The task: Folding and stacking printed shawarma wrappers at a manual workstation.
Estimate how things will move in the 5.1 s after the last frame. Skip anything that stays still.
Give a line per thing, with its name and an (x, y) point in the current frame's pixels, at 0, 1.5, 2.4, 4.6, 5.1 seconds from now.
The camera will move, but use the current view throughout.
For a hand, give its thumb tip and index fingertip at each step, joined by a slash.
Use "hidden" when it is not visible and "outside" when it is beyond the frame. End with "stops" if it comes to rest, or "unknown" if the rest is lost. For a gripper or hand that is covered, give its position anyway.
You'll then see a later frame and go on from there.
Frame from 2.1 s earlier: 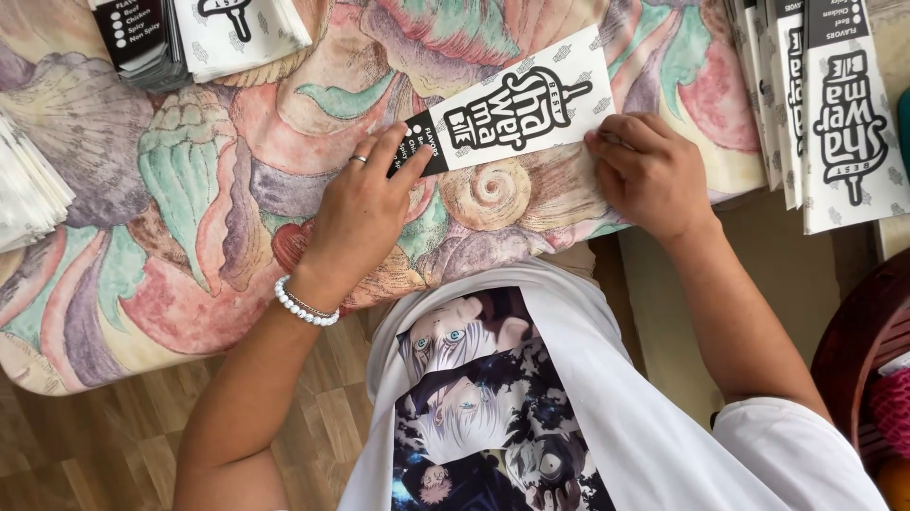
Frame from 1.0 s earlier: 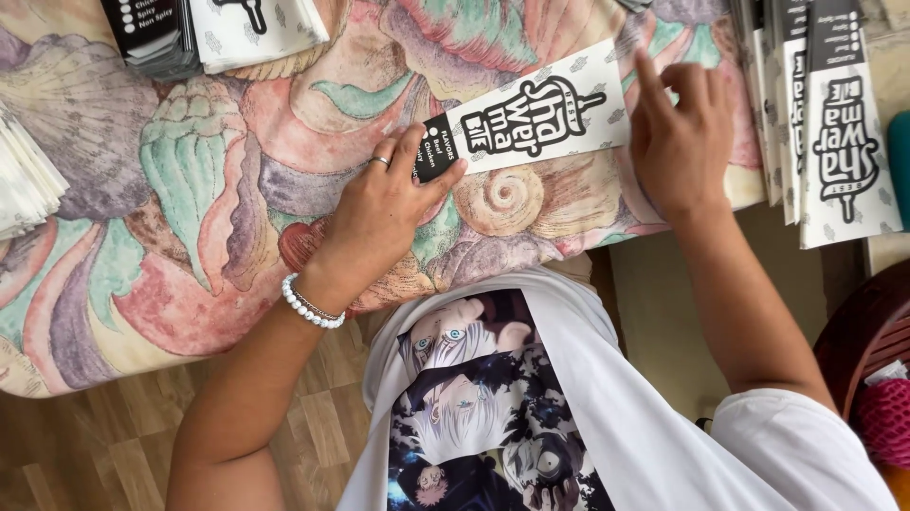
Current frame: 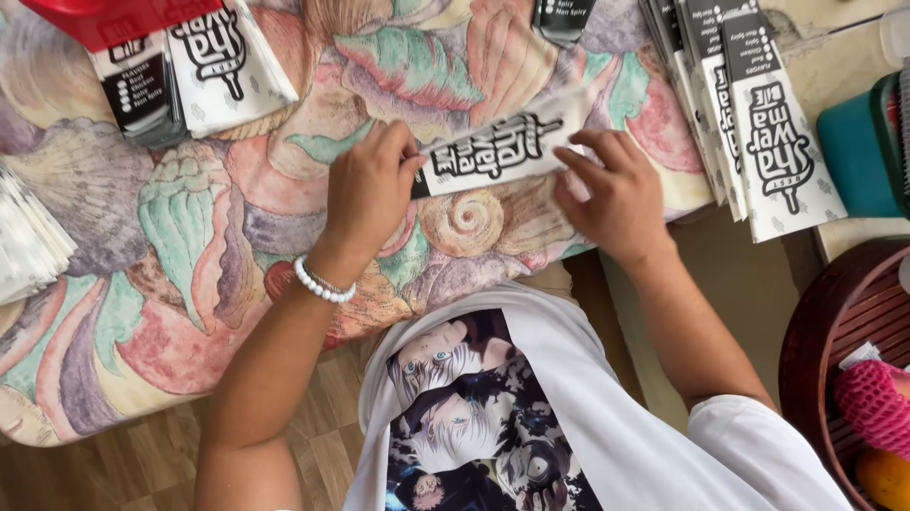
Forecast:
printed shawarma wrapper: (498, 148) (784, 154) stops
left hand: (423, 162)/(413, 162) outside outside outside unknown
right hand: (557, 172)/(554, 159) (796, 58)/(845, 31) outside unknown

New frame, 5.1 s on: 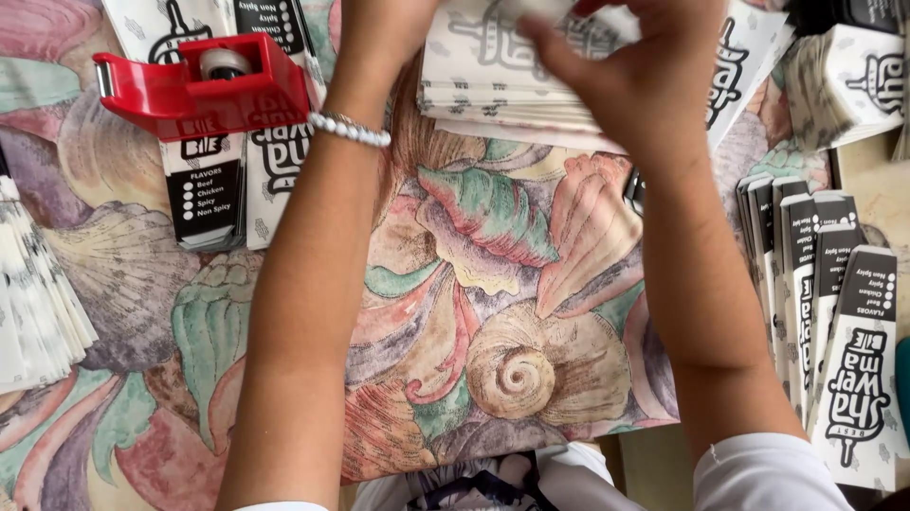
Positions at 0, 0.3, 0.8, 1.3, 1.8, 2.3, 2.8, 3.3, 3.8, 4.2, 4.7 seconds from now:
printed shawarma wrapper: (533, 26) (522, 19) (537, 183) (517, 204) (518, 220) (517, 233) (502, 218) (512, 221) (509, 219) (504, 235) (494, 260)
right hand: (527, 9)/(569, 26) (526, 6)/outside (737, 137)/(657, 117) (618, 218)/(639, 191) (625, 232)/(648, 208) (636, 237)/(650, 179) (604, 220)/(612, 191) (594, 229)/(606, 172) (583, 228)/(595, 190) (623, 265)/(675, 195) (537, 220)/(542, 225)

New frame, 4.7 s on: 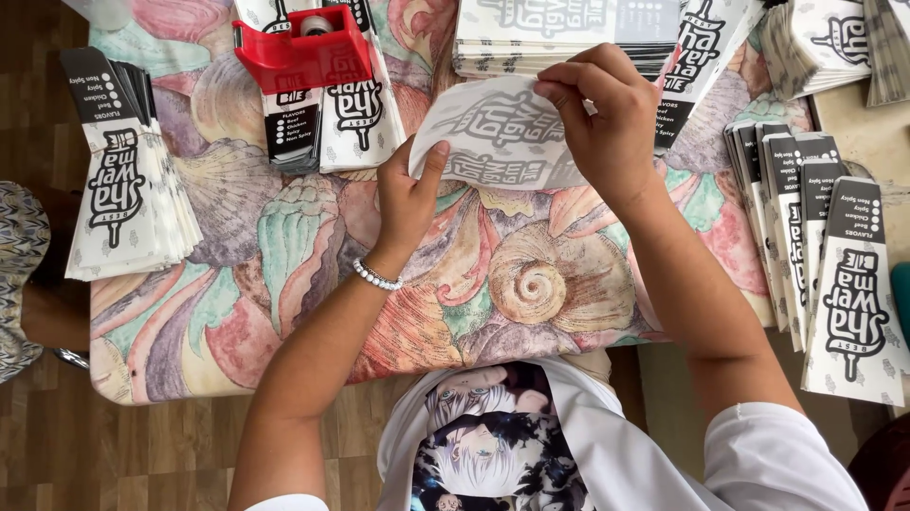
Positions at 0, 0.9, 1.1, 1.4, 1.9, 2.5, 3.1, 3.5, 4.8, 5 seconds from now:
printed shawarma wrapper: (512, 135) (524, 275) (523, 276) (520, 278) (518, 277) (516, 275) (522, 279) (530, 274) stops
left hand: (443, 146)/(449, 133) (446, 205)/(447, 201) (449, 208)/(449, 205) (442, 203)/(441, 210) (441, 202)/(438, 216) (433, 200)/(437, 217) (457, 232)/(475, 204) (459, 239)/(475, 207) (466, 234)/(509, 209) (464, 236)/(508, 209)
right hand: (540, 76)/(544, 80) (497, 203)/(502, 201) (500, 204)/(504, 203) (513, 208)/(510, 207) (514, 219)/(496, 211) (505, 209)/(483, 213) (517, 209)/(500, 218) (617, 199)/(575, 208) (603, 217)/(545, 207) (615, 217)/(568, 209)

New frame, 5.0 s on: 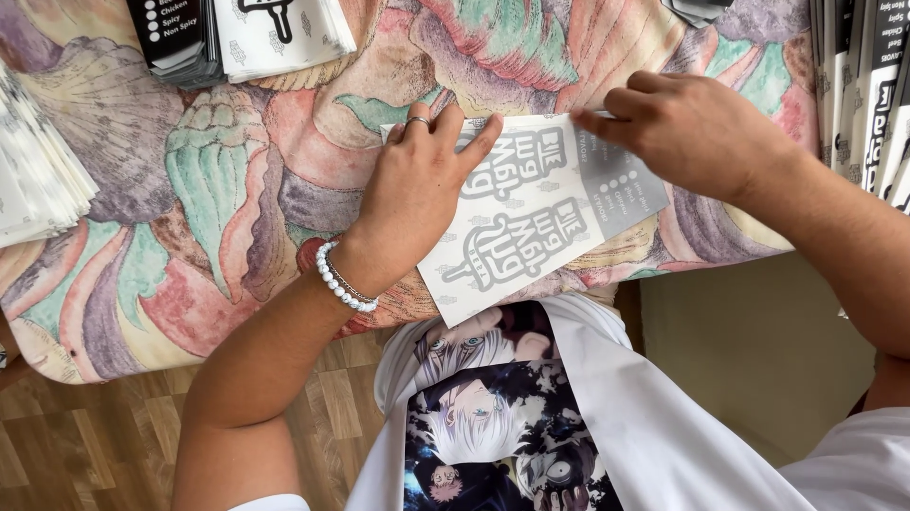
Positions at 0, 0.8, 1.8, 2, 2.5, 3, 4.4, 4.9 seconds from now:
printed shawarma wrapper: (529, 206) (524, 209) (532, 204) (530, 203) (652, 95) (617, 62) (546, 124) (566, 159)
left hand: (440, 163)/(496, 121) (433, 162)/(454, 124) (472, 140)/(466, 120) (549, 163)/(528, 98) (576, 100)/(555, 80) (515, 158)/(517, 147) (407, 126)/(416, 105) (447, 214)/(461, 205)
right hand: (640, 121)/(576, 112) (540, 149)/(534, 144) (636, 125)/(628, 126) (646, 137)/(624, 118) (710, 194)/(810, 85) (660, 99)/(689, 107) (536, 232)/(546, 208) (489, 250)/(490, 224)

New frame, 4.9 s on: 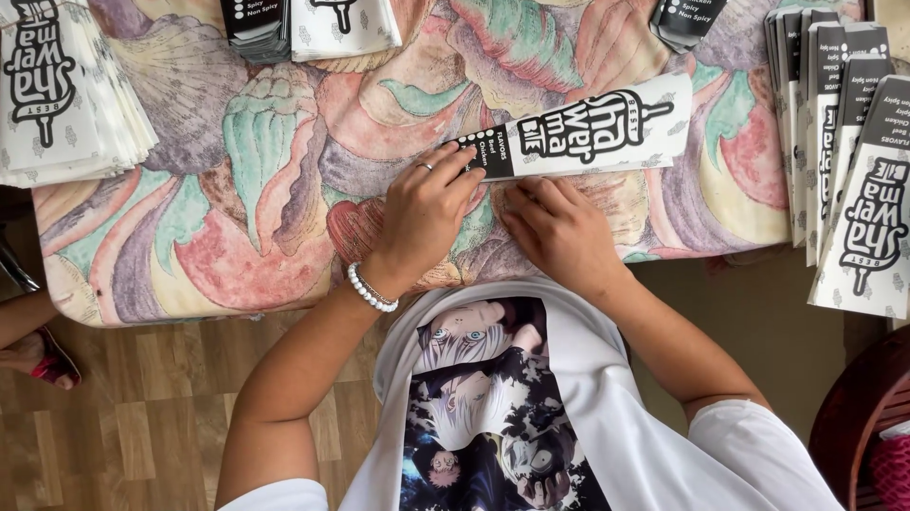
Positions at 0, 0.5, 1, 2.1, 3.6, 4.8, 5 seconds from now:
left hand: (470, 181)/(483, 174) (463, 180)/(477, 179) (475, 183)/(484, 182) (471, 176)/(481, 184) (481, 184)/(521, 168) (484, 171)/(506, 161) (488, 169)/(504, 165)
right hand: (505, 213)/(507, 192) (518, 175)/(513, 176) (518, 174)/(520, 177) (604, 169)/(599, 167) (624, 161)/(611, 161) (658, 158)/(630, 158) (656, 156)/(633, 158)

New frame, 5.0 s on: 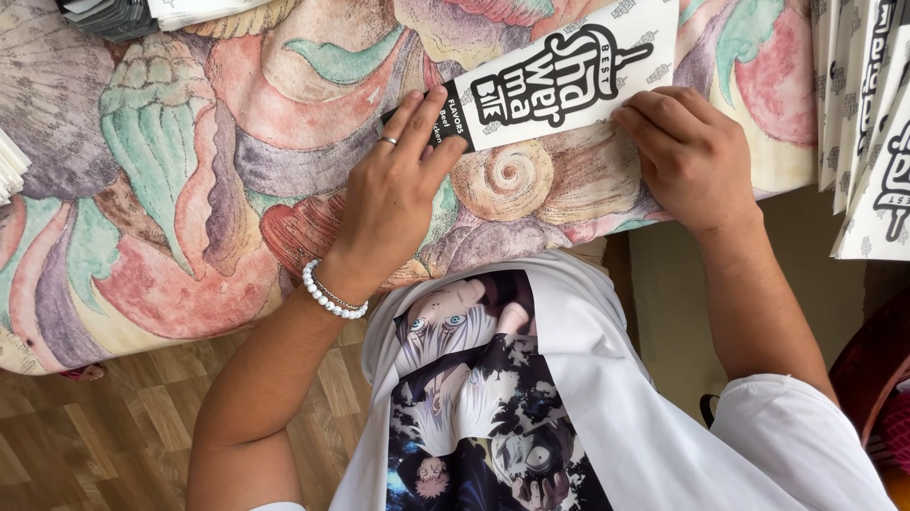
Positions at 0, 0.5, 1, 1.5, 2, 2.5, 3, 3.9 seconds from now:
left hand: (439, 151)/(457, 143) (430, 159)/(463, 113) (433, 157)/(459, 120) (431, 167)/(498, 124) (422, 161)/(455, 137) (416, 156)/(446, 139) (404, 154)/(442, 124) (428, 111)/(408, 84)
right hand: (648, 109)/(619, 114) (619, 114)/(607, 112) (473, 89)/(460, 86) outside (642, 112)/(625, 111) (646, 113)/(630, 114) (500, 86)/(458, 67) (600, 142)/(590, 142)

